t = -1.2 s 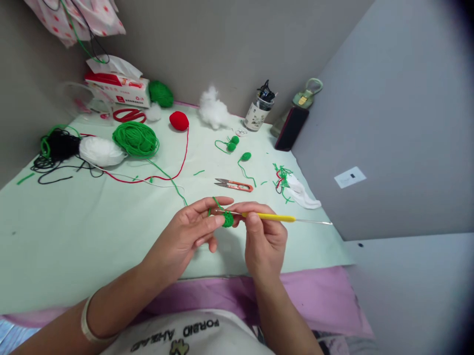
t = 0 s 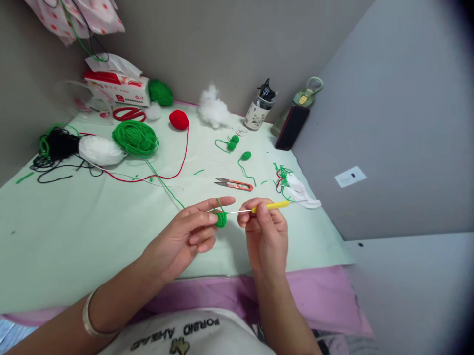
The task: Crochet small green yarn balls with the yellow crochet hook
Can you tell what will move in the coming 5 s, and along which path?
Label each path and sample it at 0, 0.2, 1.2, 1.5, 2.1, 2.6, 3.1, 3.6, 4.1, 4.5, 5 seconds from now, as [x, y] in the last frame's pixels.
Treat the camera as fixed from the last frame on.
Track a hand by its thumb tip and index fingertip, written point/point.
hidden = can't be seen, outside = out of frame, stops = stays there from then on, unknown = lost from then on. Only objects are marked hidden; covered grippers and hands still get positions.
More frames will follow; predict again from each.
yellow crochet hook: [270, 206] [270, 206] [284, 211] [285, 211] [285, 209] [272, 206] [274, 227] [298, 219] [298, 232] [291, 229] [276, 211]
small green crochet piece: [221, 219] [223, 221] [228, 218] [229, 219] [230, 221] [237, 226] [234, 219] [260, 225] [250, 236] [245, 220] [232, 218]
left hand: [224, 214]/[233, 200] [228, 217]/[234, 203] [231, 214]/[232, 210] [232, 215]/[232, 212] [234, 216]/[234, 215] [240, 220]/[241, 221] [239, 220]/[236, 191] [171, 170]/[170, 159] [195, 162]/[221, 224] [246, 215]/[245, 194] [234, 213]/[236, 196]
right hand: [261, 202]/[248, 209] [259, 203]/[247, 209] [267, 206]/[254, 210] [267, 207]/[254, 211] [266, 207]/[253, 213] [263, 203]/[252, 215] [238, 218]/[243, 217] [263, 217]/[268, 217] [256, 228]/[262, 229] [256, 219]/[254, 214] [252, 207]/[246, 206]

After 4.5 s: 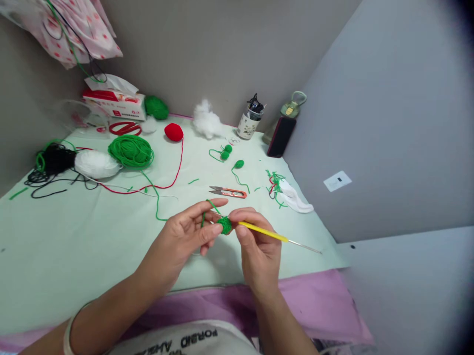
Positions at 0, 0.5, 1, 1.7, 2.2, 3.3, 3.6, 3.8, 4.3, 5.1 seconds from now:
yellow crochet hook: [264, 232] [253, 216] [260, 234] [252, 246] [233, 263] [226, 268] [256, 221] [253, 232] [250, 226] [246, 249]
small green crochet piece: [225, 226] [215, 224] [210, 224] [215, 227] hidden [216, 225] [216, 226] [218, 224] [217, 226] [218, 229]
left hand: [226, 221]/[227, 202] [216, 220]/[219, 204] [212, 221]/[214, 203] [215, 219]/[220, 205] [217, 220]/[221, 206] [217, 224]/[219, 206] [216, 220]/[221, 206] stops
right hand: [235, 224]/[232, 220] [233, 214]/[227, 213] [232, 228]/[220, 226] [228, 230]/[215, 223] [221, 229]/[210, 223] [217, 235]/[205, 228] [238, 218]/[225, 221] [226, 224]/[215, 221] [231, 218]/[222, 220] [226, 231]/[214, 225]

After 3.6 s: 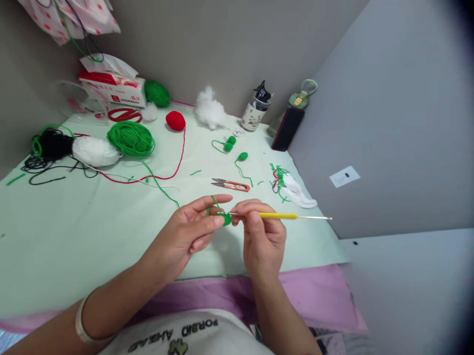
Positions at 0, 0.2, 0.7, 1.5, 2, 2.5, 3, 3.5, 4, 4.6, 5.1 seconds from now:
yellow crochet hook: [273, 215] [269, 227] [266, 220] [260, 245] [281, 220] [246, 259] [269, 212] [277, 215] [241, 267] [250, 250] [268, 215]
right hand: [251, 211]/[238, 214] [237, 217]/[227, 214] [243, 211]/[234, 213] [237, 224]/[225, 217] [258, 213]/[245, 218] [232, 224]/[222, 216] [250, 207]/[238, 211] [253, 213]/[240, 217] [230, 228]/[220, 223] [233, 221]/[223, 213] [246, 208]/[237, 210]

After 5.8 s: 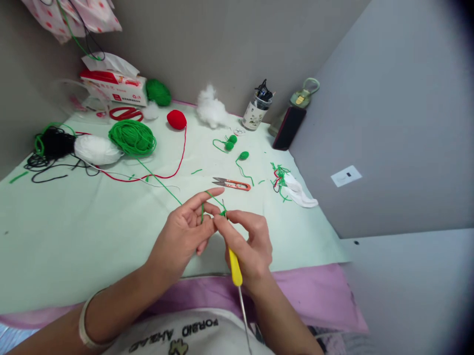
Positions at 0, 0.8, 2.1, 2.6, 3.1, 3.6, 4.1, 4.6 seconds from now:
yellow crochet hook: [235, 266] [268, 242] [281, 220] [280, 221] [280, 222] [281, 222] [278, 222] [275, 238]
left hand: [226, 213]/[224, 190] [227, 212]/[230, 197] [220, 209]/[220, 208] [220, 210]/[220, 209] [219, 210]/[221, 209] [220, 211]/[221, 210] [224, 212]/[221, 213] [229, 213]/[227, 208]
right hand: [228, 229]/[216, 221] [235, 226]/[227, 217] [254, 211]/[243, 212] [254, 212]/[242, 212] [254, 213]/[242, 214] [254, 214]/[243, 213] [252, 213]/[240, 215] [243, 223]/[234, 220]

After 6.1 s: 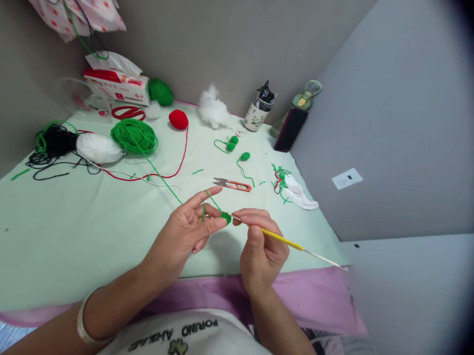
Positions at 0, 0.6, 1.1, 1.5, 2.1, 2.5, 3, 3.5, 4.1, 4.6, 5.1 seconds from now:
yellow crochet hook: [280, 239] [271, 240] [276, 237] [278, 221] [280, 250] [243, 270] [275, 226] [270, 212] [272, 219] [265, 222] [256, 244]
left hand: [228, 224]/[223, 188] [233, 225]/[226, 191] [233, 218]/[228, 189] [229, 215]/[227, 191] [226, 221]/[222, 186] [234, 219]/[231, 194] [234, 218]/[233, 196] [232, 220]/[234, 198] [229, 210]/[227, 189] [233, 215]/[234, 192] [231, 215]/[233, 198]
right hand: [252, 224]/[239, 222] [245, 223]/[233, 219] [253, 220]/[242, 218] [259, 216]/[246, 218] [248, 231]/[236, 227] [236, 229]/[223, 223] [247, 218]/[236, 218] [256, 210]/[243, 216] [245, 214]/[234, 211] [242, 213]/[234, 213] [237, 220]/[229, 212]

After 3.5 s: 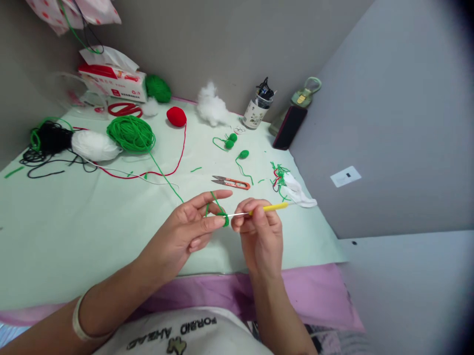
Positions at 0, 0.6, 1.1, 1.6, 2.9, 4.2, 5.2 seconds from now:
yellow crochet hook: [268, 208] [271, 215] [263, 218] [255, 240] [262, 216] [281, 246] [244, 257]
small green crochet piece: [225, 220] [219, 207] [226, 217] [226, 223] [226, 220] [221, 217] hidden
left hand: [230, 216]/[232, 194] [227, 206]/[225, 185] [231, 211]/[232, 188] [229, 211]/[231, 195] [231, 218]/[232, 194] [224, 218]/[223, 195] [226, 211]/[230, 195]
right hand: [254, 206]/[241, 212] [243, 210]/[232, 207] [241, 209]/[232, 209] [235, 217]/[226, 208] [243, 209]/[233, 211] [248, 229]/[234, 225] [232, 224]/[223, 215]

